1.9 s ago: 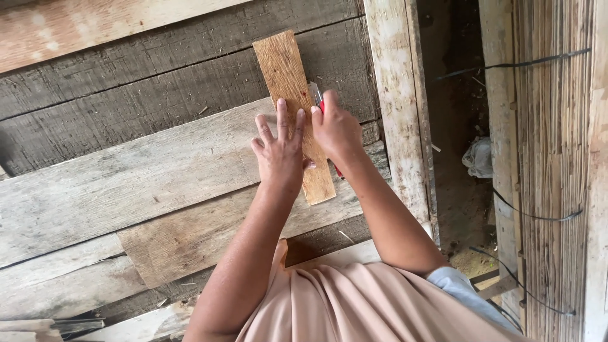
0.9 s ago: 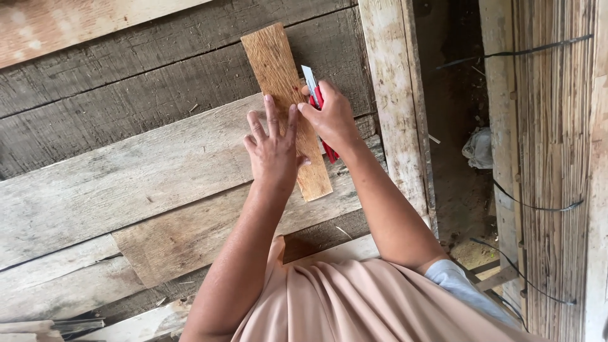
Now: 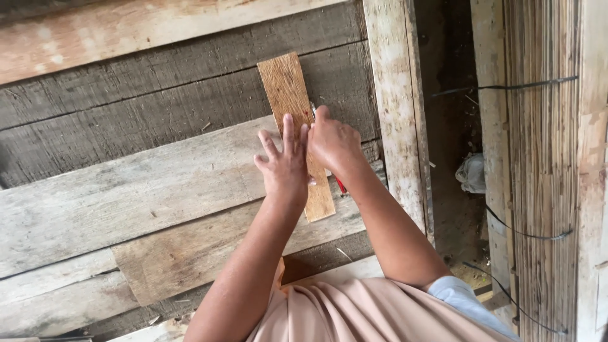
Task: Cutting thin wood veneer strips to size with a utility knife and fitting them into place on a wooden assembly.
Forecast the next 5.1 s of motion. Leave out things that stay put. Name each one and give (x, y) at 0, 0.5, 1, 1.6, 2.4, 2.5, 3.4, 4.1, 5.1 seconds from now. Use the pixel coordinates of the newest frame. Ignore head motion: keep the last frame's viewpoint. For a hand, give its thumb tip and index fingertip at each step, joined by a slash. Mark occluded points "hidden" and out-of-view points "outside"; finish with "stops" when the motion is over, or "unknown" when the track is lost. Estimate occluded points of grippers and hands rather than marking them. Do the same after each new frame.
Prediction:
red utility knife: (329, 152) (338, 181) (340, 203) (330, 151) (338, 180) (341, 190) (343, 213) (332, 157) (342, 208)
left hand: (309, 183)/(302, 130) (303, 182)/(301, 132) (314, 179)/(303, 131) (306, 179)/(302, 130) (305, 179)/(302, 131) (305, 179)/(302, 131) (318, 175)/(303, 129) stops
right hand: (310, 126)/(316, 125) (319, 158)/(324, 159) (330, 190)/(332, 187) (320, 139)/(327, 134) (318, 160)/(325, 161) (324, 172)/(329, 171) (329, 193)/(334, 192) (321, 142)/(327, 138) (329, 192)/(333, 188)

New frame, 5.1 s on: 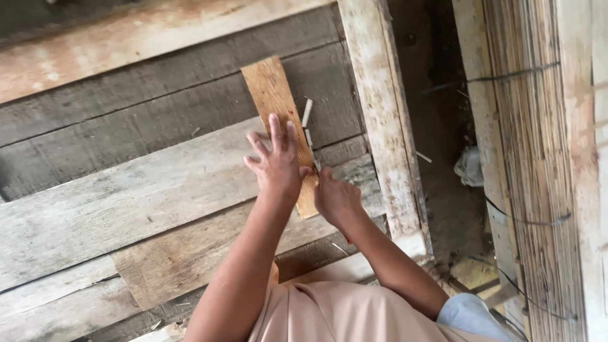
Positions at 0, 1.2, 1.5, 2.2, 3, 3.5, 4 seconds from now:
red utility knife: (333, 204) (334, 205) (332, 197) (329, 197) (327, 186) (337, 216) (337, 221)
right hand: (320, 189)/(324, 185) (322, 197)/(326, 193) (319, 184)/(325, 184) (316, 182)/(319, 180) (314, 172)/(319, 170) (321, 199)/(324, 197) (322, 199)/(326, 195)

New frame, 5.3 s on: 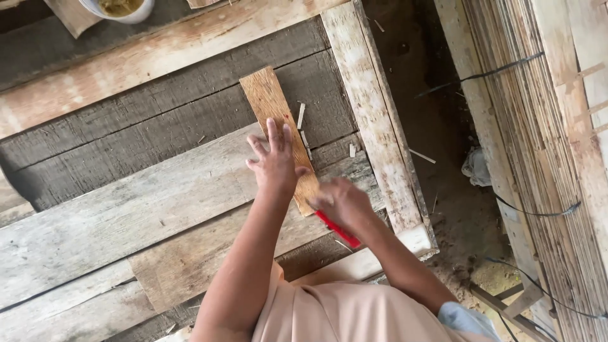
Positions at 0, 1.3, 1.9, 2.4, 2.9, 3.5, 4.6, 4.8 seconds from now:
red utility knife: (333, 224) (314, 245) stops
small pale veneer offcuts: (301, 116) (355, 151) (340, 152) (319, 156) (413, 129) hidden hidden hidden
left hand: (308, 173)/(285, 128) (303, 171)/(285, 128) (306, 174)/(288, 137) (311, 174)/(296, 145) (404, 160)/(404, 149) (261, 174)/(249, 153) (353, 177)/(357, 164) (383, 178)/(386, 167)
right hand: (318, 198)/(324, 195) (350, 156)/(350, 152) (342, 155)/(340, 150) (323, 159)/(324, 155) (418, 132)/(418, 120) (292, 179)/(306, 144) (393, 146)/(389, 141) (423, 141)/(420, 129)

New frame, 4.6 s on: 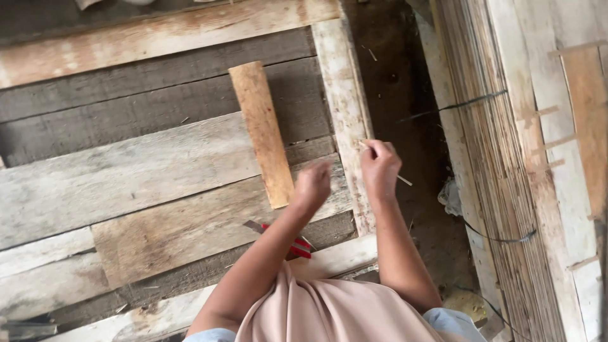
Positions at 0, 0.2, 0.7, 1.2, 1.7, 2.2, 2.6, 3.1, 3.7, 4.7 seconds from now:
narrow orange-brown wooden strip: (263, 135) (263, 135) (261, 134) (256, 128) (166, 177) (167, 177) (181, 188) stops
left hand: (326, 174)/(331, 162) (354, 179)/(358, 170) (230, 172)/(224, 160) (186, 209)/(170, 189) (128, 231)/(103, 213) (112, 224)/(87, 205) (76, 211)/(58, 187) (12, 268)/outside outside outside
right hand: (365, 149)/(361, 143) (392, 147)/(390, 135) (272, 194)/(277, 170) (258, 195)/(268, 160) (177, 237)/(167, 207) (126, 212)/(110, 187) (125, 206)/(110, 178) (90, 220)/(74, 194) outside outside

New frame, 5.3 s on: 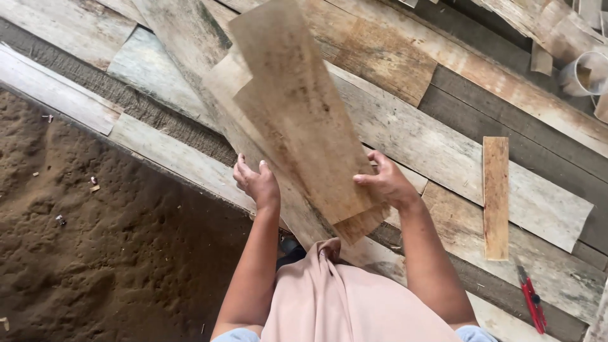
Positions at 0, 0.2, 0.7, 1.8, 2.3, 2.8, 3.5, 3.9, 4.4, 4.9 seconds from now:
narrow orange-brown wooden strip: (496, 198) (496, 198) (496, 198) (496, 198) (496, 198) (496, 198) (495, 199) (482, 204) stops
tan veneer sheet with a dark knot: (305, 109) (341, 107) (407, 120) (528, 123) (524, 98) (517, 125) (528, 134) (517, 137) (524, 130) (511, 125)
brown speckled veneer sheet: (299, 157) (325, 155) (376, 162) (403, 169) stops
pale beige veneer sheet: (237, 100) (276, 93) (340, 89) (354, 98) stops
left hand: (262, 163)/(246, 154) (264, 161)/(238, 154) (293, 149)/(271, 133) (482, 190)/(475, 170) (504, 176)/(494, 160) (509, 151)/(498, 146) (499, 181)/(511, 177) (499, 186)/(495, 184) (486, 131)/(475, 110) (477, 122)/(466, 104)
right hand: (348, 185)/(358, 165) (375, 180)/(385, 164) (416, 194)/(431, 182) (529, 227)/(536, 216) (593, 219)/(580, 208) (607, 191)/(605, 183) (592, 179)/(599, 181) (584, 175)/(592, 178) (582, 176)/(598, 184) (566, 173)/(576, 181)

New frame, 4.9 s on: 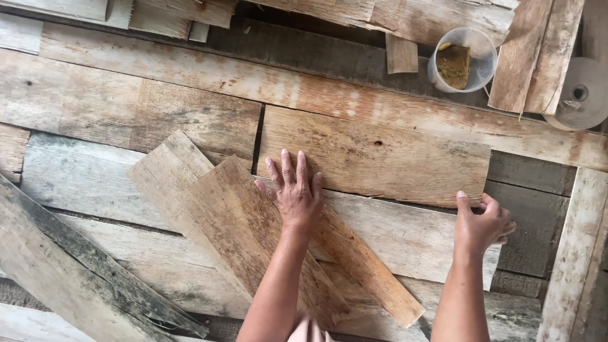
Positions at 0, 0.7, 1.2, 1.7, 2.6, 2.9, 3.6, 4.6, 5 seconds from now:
tan veneer sheet with a dark knot: (374, 157) (371, 156) (372, 156) (369, 155) (368, 154) (363, 156) stops
left hand: (319, 175)/(301, 153) (306, 166)/(264, 141) (309, 167)/(287, 139) (342, 173)/(322, 144) (347, 180)/(326, 145) (345, 185)/(355, 152) (360, 185)/(355, 154) (403, 160)/(391, 128) (403, 158)/(393, 127)
right hand: (462, 195)/(480, 200) (455, 196)/(477, 192) (455, 196)/(482, 191) (388, 188)/(414, 165) (381, 187)/(411, 161) (417, 189)/(432, 171) (395, 246)/(399, 231) (451, 206)/(471, 199) (454, 205)/(471, 201)

